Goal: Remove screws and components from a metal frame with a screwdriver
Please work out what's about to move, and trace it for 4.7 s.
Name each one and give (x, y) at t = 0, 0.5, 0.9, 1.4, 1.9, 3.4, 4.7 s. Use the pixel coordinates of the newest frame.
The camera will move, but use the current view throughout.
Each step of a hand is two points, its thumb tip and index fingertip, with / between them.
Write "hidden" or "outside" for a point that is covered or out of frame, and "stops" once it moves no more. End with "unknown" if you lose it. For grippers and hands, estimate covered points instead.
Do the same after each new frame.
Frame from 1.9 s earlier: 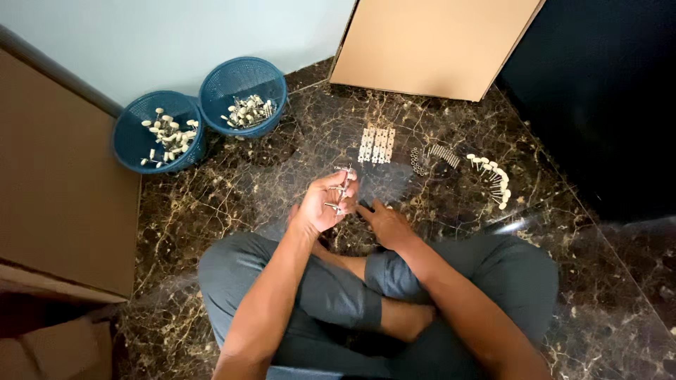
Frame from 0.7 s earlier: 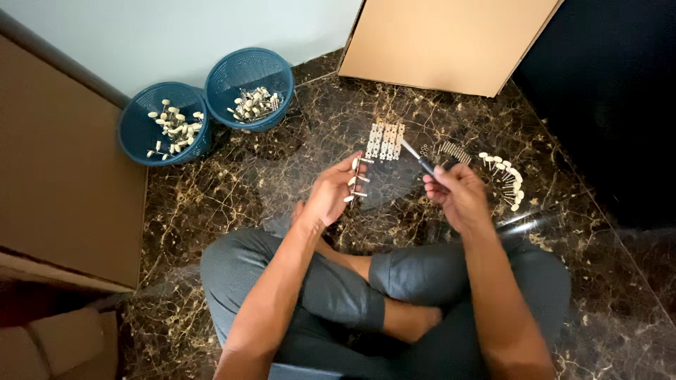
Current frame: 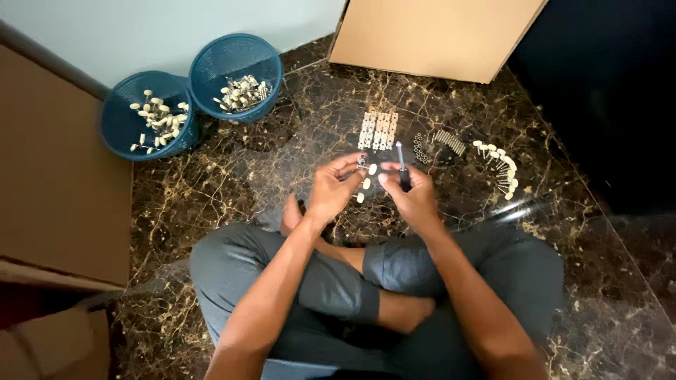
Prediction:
black-handled screwdriver: (404, 171) (398, 168) (398, 167) (392, 181) (388, 186) (387, 182) (385, 178)
metal tuner frame with white pegs: (360, 178) (365, 183) (372, 186) (360, 175) (360, 175) (366, 187) (365, 185)
left hand: (363, 174)/(362, 155) (371, 178)/(369, 160) (371, 180)/(374, 161) (363, 170)/(362, 151) (364, 169)/(364, 152) (372, 180)/(372, 166) (369, 177)/(371, 164)
right hand: (379, 178)/(383, 164) (377, 174)/(375, 166) (379, 172)/(378, 166) (389, 183)/(387, 176) (384, 184)/(382, 180) stops

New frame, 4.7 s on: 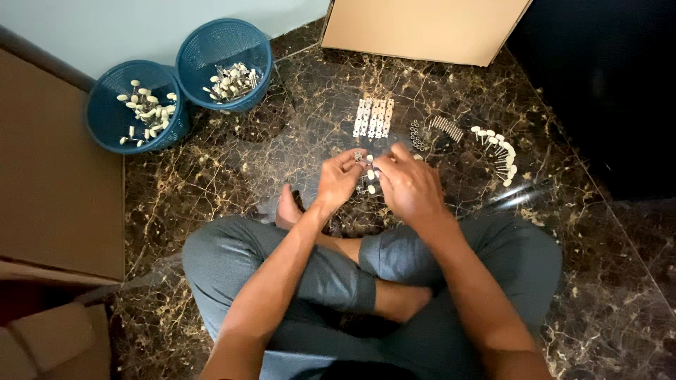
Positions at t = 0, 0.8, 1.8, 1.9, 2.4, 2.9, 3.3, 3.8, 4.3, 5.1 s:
right hand: (380, 173)/(380, 171) (378, 170)/(388, 165) (378, 173)/(387, 168) (380, 173)/(384, 168) (378, 175)/(376, 169) (380, 174)/(374, 169) (378, 174)/(375, 172) (383, 171)/(376, 173) (384, 175)/(378, 168) (383, 162)/(381, 155)

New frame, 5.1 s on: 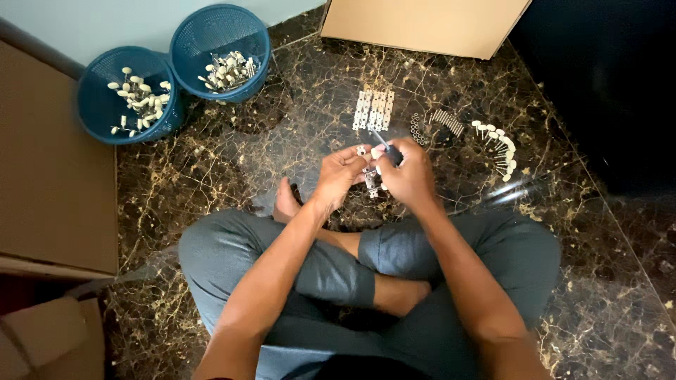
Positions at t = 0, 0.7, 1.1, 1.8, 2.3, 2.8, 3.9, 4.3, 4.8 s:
black-handled screwdriver: (390, 151) (375, 154) (371, 158) (424, 126) (425, 134) (428, 137) (421, 132) stops
left hand: (371, 157)/(371, 147) (379, 162)/(380, 151) (379, 167)/(383, 154) (372, 173)/(372, 157) (368, 172)/(370, 157) stops
right hand: (384, 156)/(382, 149) (373, 160)/(381, 160) (372, 164)/(379, 163) (419, 141)/(421, 145) (426, 146)/(434, 142) (429, 148)/(432, 146) (421, 147)/(421, 146) (417, 143)/(425, 139) (408, 144)/(415, 144)

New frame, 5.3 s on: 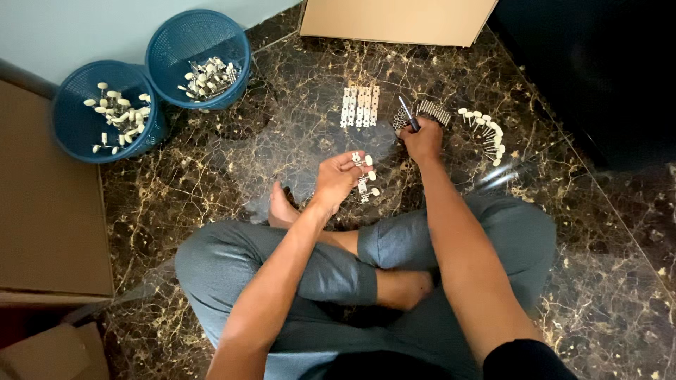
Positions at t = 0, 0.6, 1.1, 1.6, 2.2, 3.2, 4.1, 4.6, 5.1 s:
black-handled screwdriver: (411, 117) (409, 117) (421, 119) (401, 148) (465, 100) (453, 105) stops
small metal string post: hidden hidden hidden hidden (429, 118) (445, 127) stops
left hand: (362, 170)/(363, 153) (363, 171)/(363, 155) (367, 165)/(369, 146) (372, 171)/(378, 151) (366, 167)/(371, 145) stops
right hand: (406, 132)/(406, 133) (402, 132)/(405, 126) (406, 125)/(399, 130) (381, 158)/(392, 156) (431, 119)/(432, 113) (456, 115)/(458, 118) (459, 115)/(464, 111) (454, 114)/(456, 116) (456, 112)/(457, 112)

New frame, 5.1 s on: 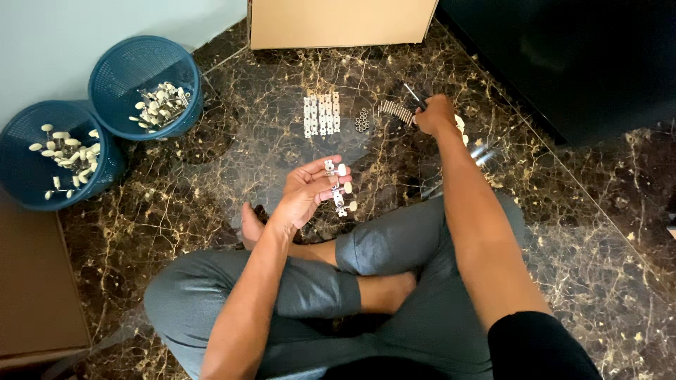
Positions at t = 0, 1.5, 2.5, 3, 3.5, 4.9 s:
black-handled screwdriver: (417, 98) (358, 156) (481, 78) (476, 103) (467, 106) (355, 169)
tuning peg with white knob: (339, 170) (340, 167) (459, 94) (462, 118) (459, 123) hidden
left hand: (338, 178)/(339, 158) (338, 173)/(335, 153) (337, 177)/(337, 157) (339, 177)/(339, 156) (339, 177)/(339, 157) (327, 171)/(327, 151)
right hand: (421, 108)/(422, 107) (339, 171)/(340, 156) (461, 93)/(464, 88) (464, 120)/(466, 114) (464, 117)/(462, 118) (341, 173)/(340, 182)

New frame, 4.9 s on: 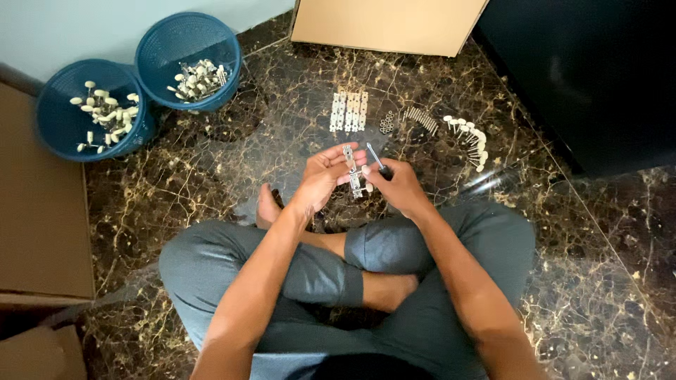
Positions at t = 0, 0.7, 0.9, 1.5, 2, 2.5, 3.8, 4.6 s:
black-handled screwdriver: (381, 166) (395, 150) (394, 150) (385, 149) (371, 163) (364, 167) stops
metal tuner frame with white pegs: (353, 172) (360, 158) (360, 158) (347, 157) (336, 149) (336, 151) stops
left hand: (354, 164)/(356, 145) (351, 169)/(357, 147) (358, 173)/(360, 150) (354, 164)/(351, 146) (345, 156)/(339, 138) (341, 157)/(337, 142) (338, 160)/(335, 147) (344, 168)/(343, 153)
right hand: (367, 168)/(365, 176) (372, 155)/(371, 162) (372, 155)/(371, 161) (368, 159)/(374, 155) (366, 164)/(370, 155) (361, 166)/(367, 162) (368, 170)/(372, 180) (360, 180)/(373, 179)

